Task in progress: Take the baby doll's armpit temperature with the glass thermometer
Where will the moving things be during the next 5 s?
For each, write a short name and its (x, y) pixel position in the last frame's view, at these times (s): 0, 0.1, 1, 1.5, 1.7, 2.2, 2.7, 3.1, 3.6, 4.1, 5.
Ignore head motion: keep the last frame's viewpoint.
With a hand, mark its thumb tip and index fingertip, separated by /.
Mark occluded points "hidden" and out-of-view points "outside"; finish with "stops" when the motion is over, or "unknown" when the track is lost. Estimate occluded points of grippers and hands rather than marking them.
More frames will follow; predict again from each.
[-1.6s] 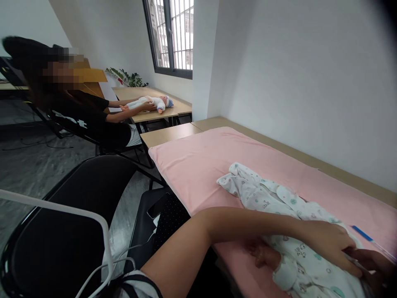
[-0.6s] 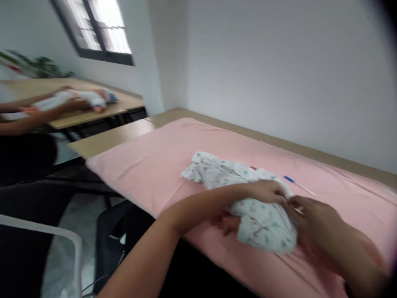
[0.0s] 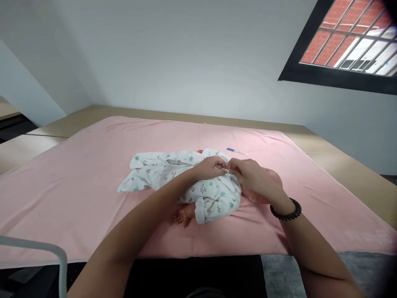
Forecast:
left hand: (228, 172)/(226, 172) (227, 172)/(226, 173) (226, 176)/(226, 174) (207, 166)/(213, 168) (206, 168)/(212, 168) (210, 172)/(213, 169) (207, 171)/(209, 170) stops
right hand: (234, 170)/(232, 174) (235, 170)/(232, 173) (234, 170)/(232, 171) (217, 180)/(212, 176) (211, 186)/(205, 179) (210, 188)/(203, 182) (213, 183)/(212, 178) (213, 184)/(209, 176) (212, 184)/(211, 176) (213, 183)/(210, 174) (213, 181)/(212, 170)

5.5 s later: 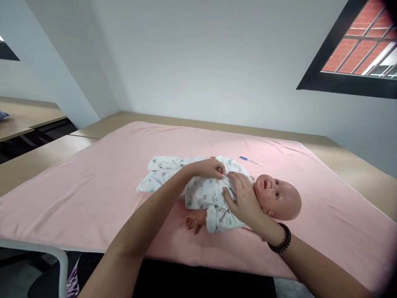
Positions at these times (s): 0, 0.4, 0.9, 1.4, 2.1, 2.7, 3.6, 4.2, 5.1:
left hand: (222, 179)/(222, 179) (222, 179)/(223, 178) (224, 176)/(223, 177) (223, 177)/(221, 179) (218, 172)/(221, 175) (202, 172)/(207, 172) (206, 179)/(204, 178) (207, 178)/(204, 177) (205, 181)/(202, 178)
right hand: (226, 188)/(225, 177) (226, 187)/(225, 181) (226, 188)/(225, 179) (226, 188)/(223, 181) (226, 189)/(224, 177) (214, 173)/(213, 175) stops

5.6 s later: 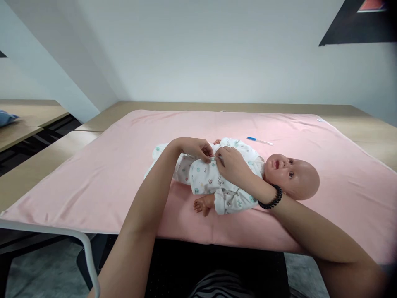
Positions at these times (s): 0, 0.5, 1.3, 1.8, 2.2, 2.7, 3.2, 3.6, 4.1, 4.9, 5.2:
glass thermometer with blue end: (259, 141) (259, 141) (259, 141) (259, 141) (259, 141) (259, 141) (259, 141) (259, 141) (259, 141) (259, 141) (268, 130)
left hand: (210, 164)/(210, 163) (210, 165)/(208, 163) (192, 155)/(193, 153) (193, 174)/(190, 164) (188, 168)/(189, 158) (194, 179)/(198, 162) (190, 171)/(193, 157) (205, 157)/(206, 152) (200, 152)/(202, 155) (242, 161)/(244, 152) (247, 150)/(245, 140)
right hand: (218, 157)/(217, 160) (217, 158)/(214, 158) (239, 156)/(234, 159) (262, 160)/(253, 162) (265, 161)/(257, 163) (261, 161)/(259, 165) (265, 159)/(264, 163) (246, 156)/(242, 158) (246, 157)/(247, 162) (275, 140)/(273, 139) (283, 122)/(284, 121)

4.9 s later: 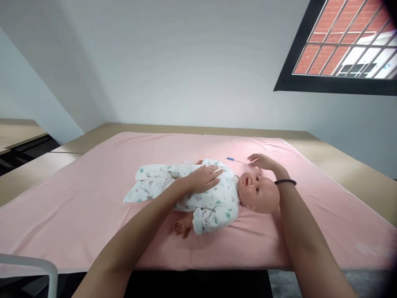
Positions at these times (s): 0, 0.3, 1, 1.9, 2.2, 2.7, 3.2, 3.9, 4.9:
glass thermometer with blue end: (238, 161) (241, 152) (213, 115) (206, 127) (202, 117) (204, 120) (202, 122) (220, 113) (228, 108)
left hand: (220, 180)/(223, 171) (221, 171)/(222, 161) (182, 114)/(185, 109) (171, 109)/(165, 149) (179, 114)/(182, 118) (178, 113)/(179, 131) (179, 117)/(177, 110) (42, 90)/(48, 78) unknown
right hand: (248, 161)/(247, 159) (251, 147)/(253, 145) (262, 111)/(258, 110) (243, 112)/(239, 143) (234, 117)/(233, 119) (237, 118)/(232, 131) (233, 121)/(232, 126) (255, 116)/(261, 116) (255, 110)/(259, 114)

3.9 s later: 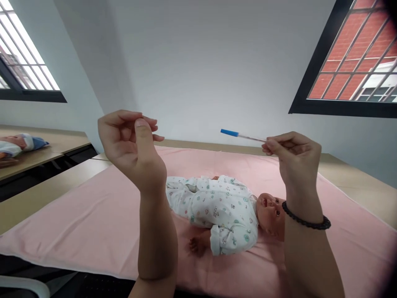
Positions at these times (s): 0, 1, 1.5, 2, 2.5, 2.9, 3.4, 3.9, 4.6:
glass thermometer with blue end: (244, 137) (251, 132) (240, 136) (239, 139) (237, 139) (233, 142) (258, 138) (253, 158) (246, 181)
left hand: (140, 124)/(143, 117) (147, 133)/(123, 129) (192, 149)/(178, 121) unknown
right hand: (277, 140)/(282, 141) (276, 135)/(280, 138) (265, 142)/(268, 144) (262, 142)/(264, 145) (260, 140)/(262, 142) (261, 140)/(256, 145) (273, 149)/(276, 149) unknown

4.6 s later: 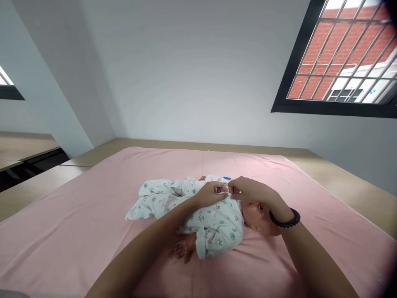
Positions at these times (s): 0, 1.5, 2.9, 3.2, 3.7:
left hand: (228, 195)/(226, 196) (211, 195)/(213, 196) (207, 195)/(206, 202) (207, 199)/(206, 206) (192, 197)/(193, 196)
right hand: (235, 197)/(234, 198) (234, 198)/(228, 202) (231, 203)/(229, 205) (231, 204)/(229, 206) (234, 201)/(235, 203)

